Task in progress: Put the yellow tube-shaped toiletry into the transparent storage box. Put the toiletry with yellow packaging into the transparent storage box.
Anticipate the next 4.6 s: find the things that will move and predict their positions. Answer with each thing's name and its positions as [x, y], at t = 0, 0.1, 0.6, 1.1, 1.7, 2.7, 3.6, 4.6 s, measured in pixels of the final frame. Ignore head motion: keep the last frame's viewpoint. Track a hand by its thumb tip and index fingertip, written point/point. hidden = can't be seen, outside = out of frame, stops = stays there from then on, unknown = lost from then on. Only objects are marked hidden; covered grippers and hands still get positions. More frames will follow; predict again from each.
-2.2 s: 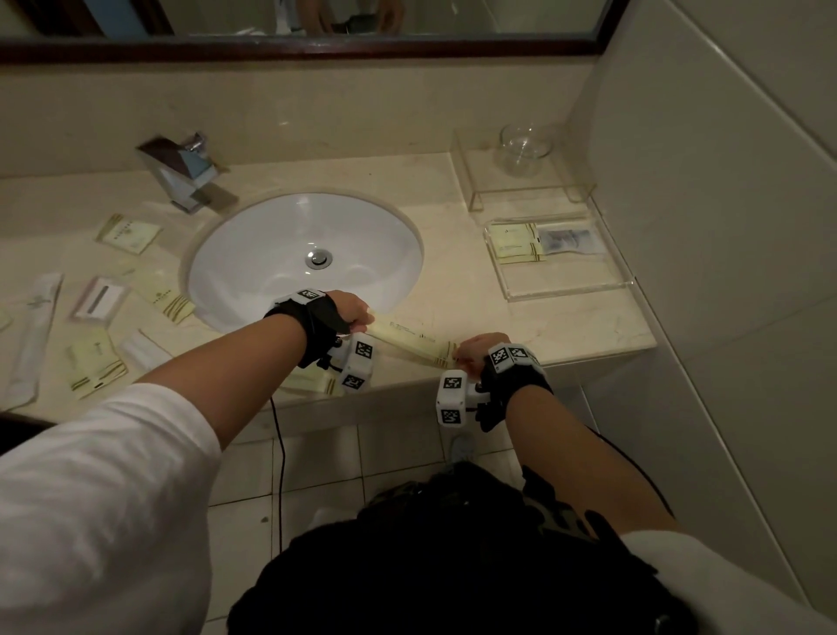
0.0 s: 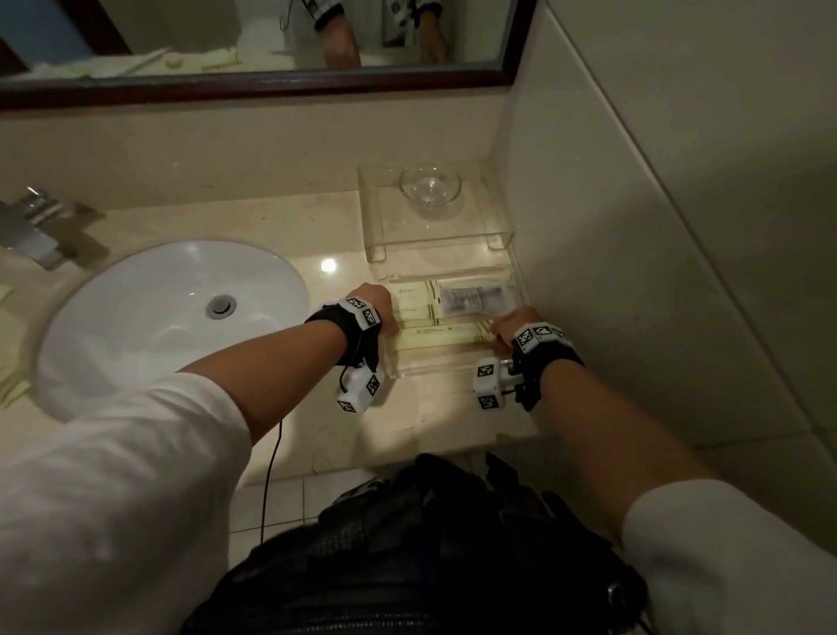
small yellow toiletry sachet: [104, 493] [104, 493] [104, 493] [104, 493] [104, 493] [104, 493] [104, 493] [128, 476]
left hand: [390, 330]/[381, 328] [391, 331]/[381, 329] [392, 329]/[383, 325] [392, 331]/[383, 324] [390, 331]/[382, 322] [349, 287]/[346, 307] [82, 444]/[57, 458] [129, 471]/[117, 444]
right hand: [495, 327]/[495, 336] [493, 328]/[494, 340] [493, 325]/[494, 324] [494, 323]/[499, 326] [490, 325]/[496, 329] [442, 292]/[449, 296] [174, 438]/[197, 435] [158, 482]/[183, 450]

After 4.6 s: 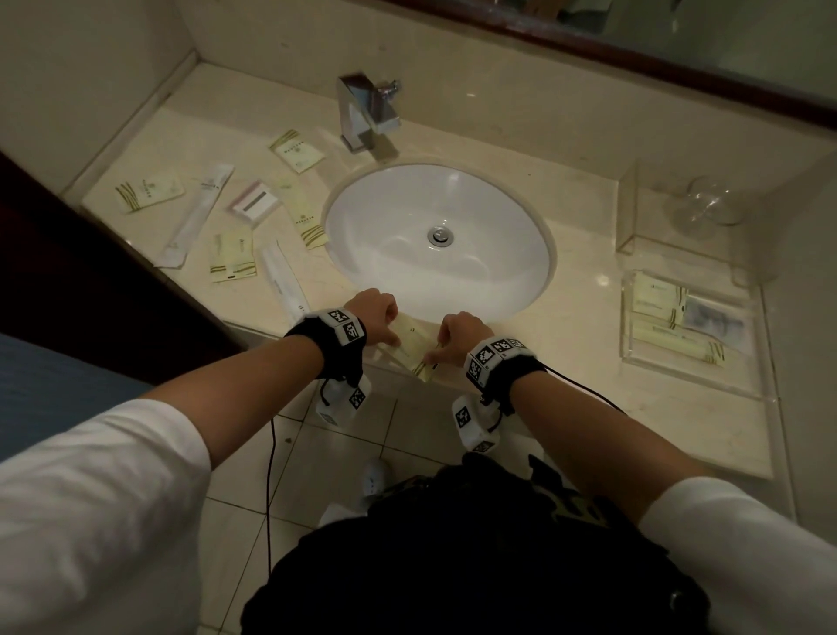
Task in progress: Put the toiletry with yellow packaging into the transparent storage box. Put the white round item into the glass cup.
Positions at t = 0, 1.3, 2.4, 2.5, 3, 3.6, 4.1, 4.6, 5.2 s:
small yellow toiletry sachet: [412, 346] [626, 301] [664, 305] stops
left hand: [402, 342]/[391, 317] [598, 286]/[595, 281] [638, 282]/[641, 275] [636, 281]/[637, 274] [633, 284]/[637, 282] [618, 257]/[620, 257] [501, 249]/[497, 242] [413, 272]/[402, 265] [347, 324]/[336, 306]
right hand: [420, 360]/[440, 344] [639, 302]/[656, 301] [685, 294]/[684, 289] [685, 294]/[682, 291] [685, 294]/[679, 294] [669, 262]/[667, 258] [562, 251]/[557, 248] [456, 274]/[458, 263] [389, 326]/[389, 307]

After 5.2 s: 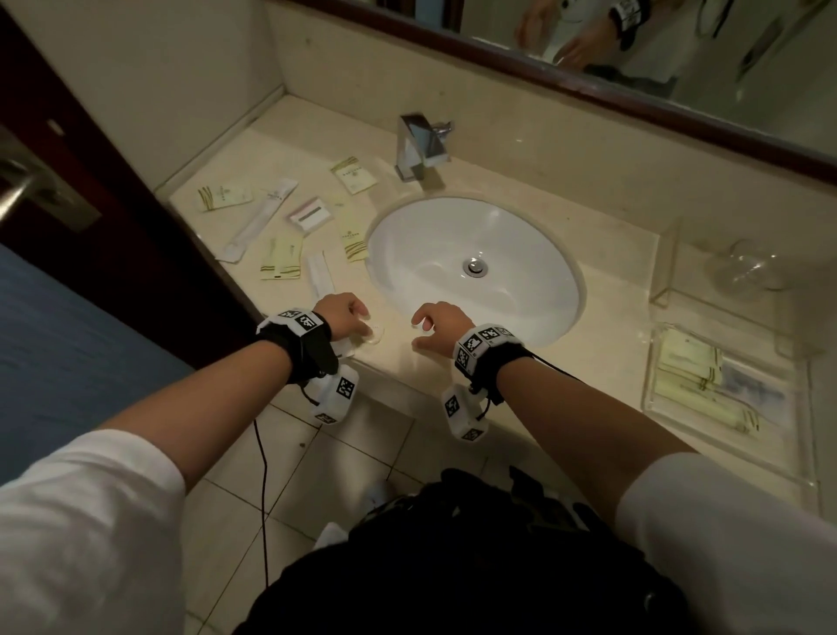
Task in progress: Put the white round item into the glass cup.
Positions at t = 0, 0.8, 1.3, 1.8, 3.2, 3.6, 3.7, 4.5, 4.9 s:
small white round soap: [370, 335] [367, 332] [370, 330] [388, 319] [758, 261] [786, 254] [781, 258] [770, 267] [764, 266]
left hand: [372, 333]/[365, 315] [360, 339]/[359, 325] [368, 333]/[363, 322] [389, 321]/[386, 316] [746, 262]/[751, 251] [768, 257]/[780, 247] [763, 263]/[774, 255] [766, 261]/[764, 261] [750, 256]/[740, 260]
right hand: [411, 341]/[413, 323] [373, 332]/[380, 320] [375, 332]/[383, 322] [388, 322]/[393, 323] [752, 263]/[769, 257] [784, 253]/[797, 251] [783, 255]/[790, 254] [779, 266]/[771, 264] [773, 266]/[763, 265]

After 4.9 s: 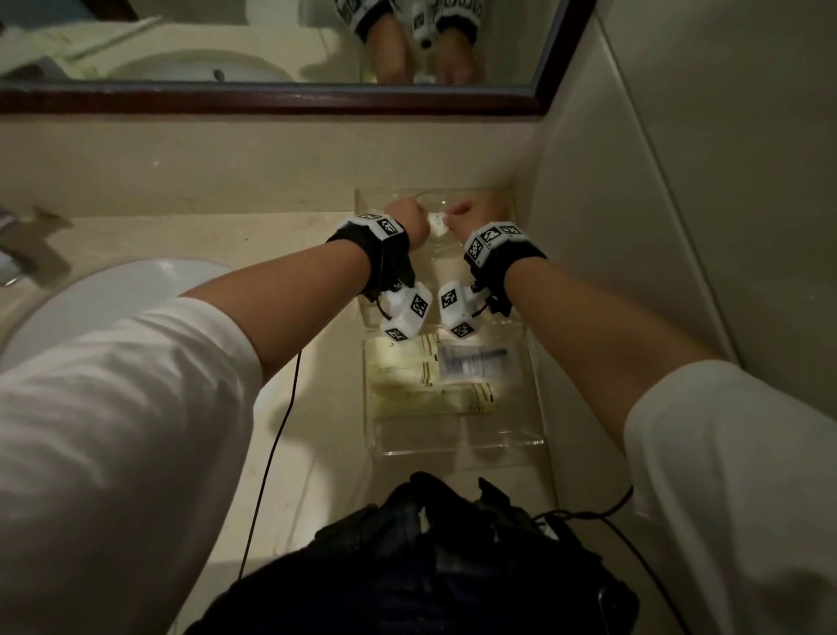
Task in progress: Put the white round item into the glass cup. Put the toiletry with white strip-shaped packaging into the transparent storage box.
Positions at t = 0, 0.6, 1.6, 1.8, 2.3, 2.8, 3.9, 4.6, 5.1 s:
left hand: [416, 220]/[420, 222] [415, 223]/[418, 229] [415, 220]/[418, 220] [407, 216]/[411, 207] [364, 198]/[375, 204] [176, 274]/[178, 291] outside outside outside
right hand: [446, 219]/[442, 218] [447, 219]/[447, 216] [447, 217]/[448, 212] [459, 216]/[450, 212] [418, 183]/[417, 187] [232, 295]/[222, 306] outside outside [12, 511]/[40, 487]

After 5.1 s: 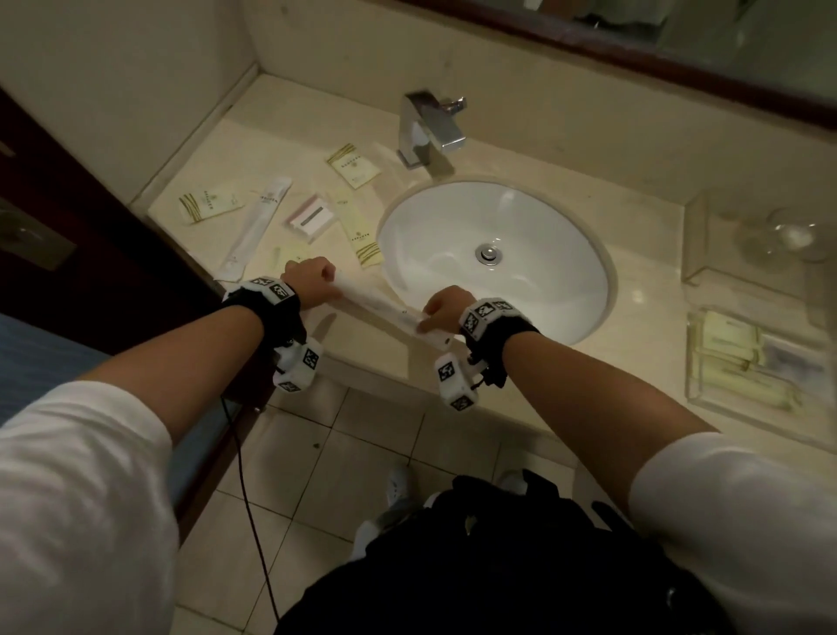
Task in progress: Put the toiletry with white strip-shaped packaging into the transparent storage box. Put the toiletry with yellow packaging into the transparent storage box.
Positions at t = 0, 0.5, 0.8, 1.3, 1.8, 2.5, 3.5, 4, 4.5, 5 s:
long white toiletry packet: [386, 308] [506, 273] [617, 294] [776, 366] [801, 402] [793, 413] [832, 412] stops
left hand: [340, 291]/[332, 282] [461, 248]/[451, 238] [556, 271]/[549, 259] [701, 342]/[690, 328] [724, 378]/[710, 364] [722, 386]/[703, 375] [756, 353]/[746, 344] [653, 270]/[646, 270] [457, 250]/[463, 249] [348, 230]/[340, 231]
right hand: [417, 329]/[425, 322] [541, 298]/[547, 292] [652, 314]/[659, 310] [807, 386]/[808, 389] [834, 418]/[836, 414] outside/[820, 413] [818, 348]/[830, 353] [702, 276]/[711, 278] [538, 262]/[541, 263] [412, 256]/[423, 264]

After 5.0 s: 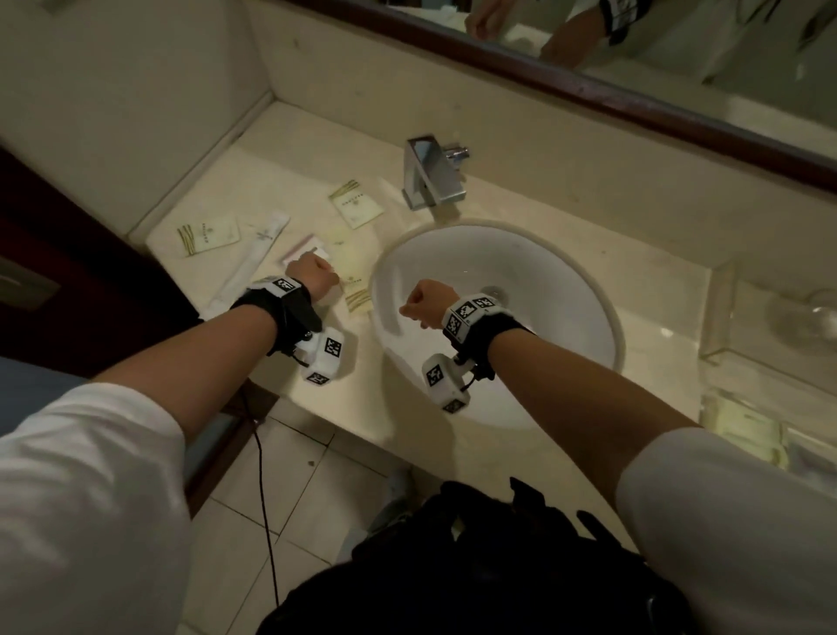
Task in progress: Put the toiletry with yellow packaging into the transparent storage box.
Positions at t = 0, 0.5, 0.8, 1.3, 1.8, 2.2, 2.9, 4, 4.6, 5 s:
long yellow toiletry packet: [351, 276] [351, 276] [351, 276] [350, 274] [382, 255] [465, 280] [687, 394] [777, 486] [773, 491] [770, 492]
left hand: [337, 277]/[330, 275] [337, 251]/[315, 235] [340, 241]/[318, 227] [339, 239]/[320, 234] [346, 226]/[339, 232] [418, 271]/[426, 259] [636, 365]/[641, 368] [730, 452]/[737, 459] [723, 456]/[743, 458] [709, 451]/[736, 452]
right hand: [400, 310]/[411, 320] [354, 302]/[382, 301] [368, 314]/[377, 312] [360, 309]/[380, 312] [424, 289]/[424, 288] [517, 290]/[517, 291] [738, 408]/[743, 415] outside/[829, 502] [829, 506]/[830, 510] [829, 508]/outside

